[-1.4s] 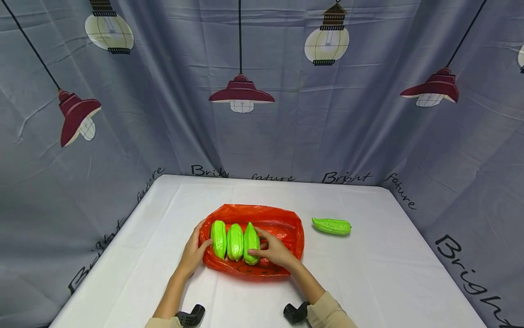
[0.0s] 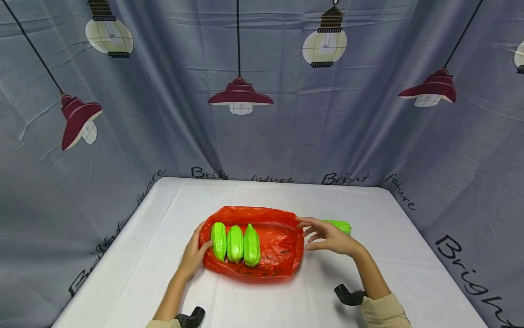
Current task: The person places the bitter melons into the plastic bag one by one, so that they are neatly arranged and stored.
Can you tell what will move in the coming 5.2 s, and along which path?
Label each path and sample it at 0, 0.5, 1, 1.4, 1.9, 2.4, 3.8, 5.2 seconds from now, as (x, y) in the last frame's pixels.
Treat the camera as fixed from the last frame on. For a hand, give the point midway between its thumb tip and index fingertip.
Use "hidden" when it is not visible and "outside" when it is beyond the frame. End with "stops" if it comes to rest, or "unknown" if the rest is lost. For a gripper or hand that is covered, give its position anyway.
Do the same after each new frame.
green bitter melon: (337, 226) (337, 226) (337, 226) (337, 226) (331, 227) (331, 227) (329, 230) (300, 213)
right hand: (307, 234) (341, 219) (346, 217) (341, 220) (339, 223) (336, 226) (335, 231) (306, 216)

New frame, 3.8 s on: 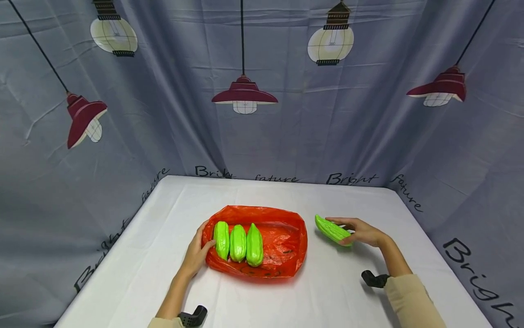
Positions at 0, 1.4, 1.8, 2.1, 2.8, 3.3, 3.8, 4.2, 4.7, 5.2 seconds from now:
green bitter melon: (333, 231) (303, 215) (296, 218) (289, 221) (274, 236) (272, 243) stops
right hand: (339, 232) (310, 217) (303, 218) (295, 221) (280, 235) (276, 241) stops

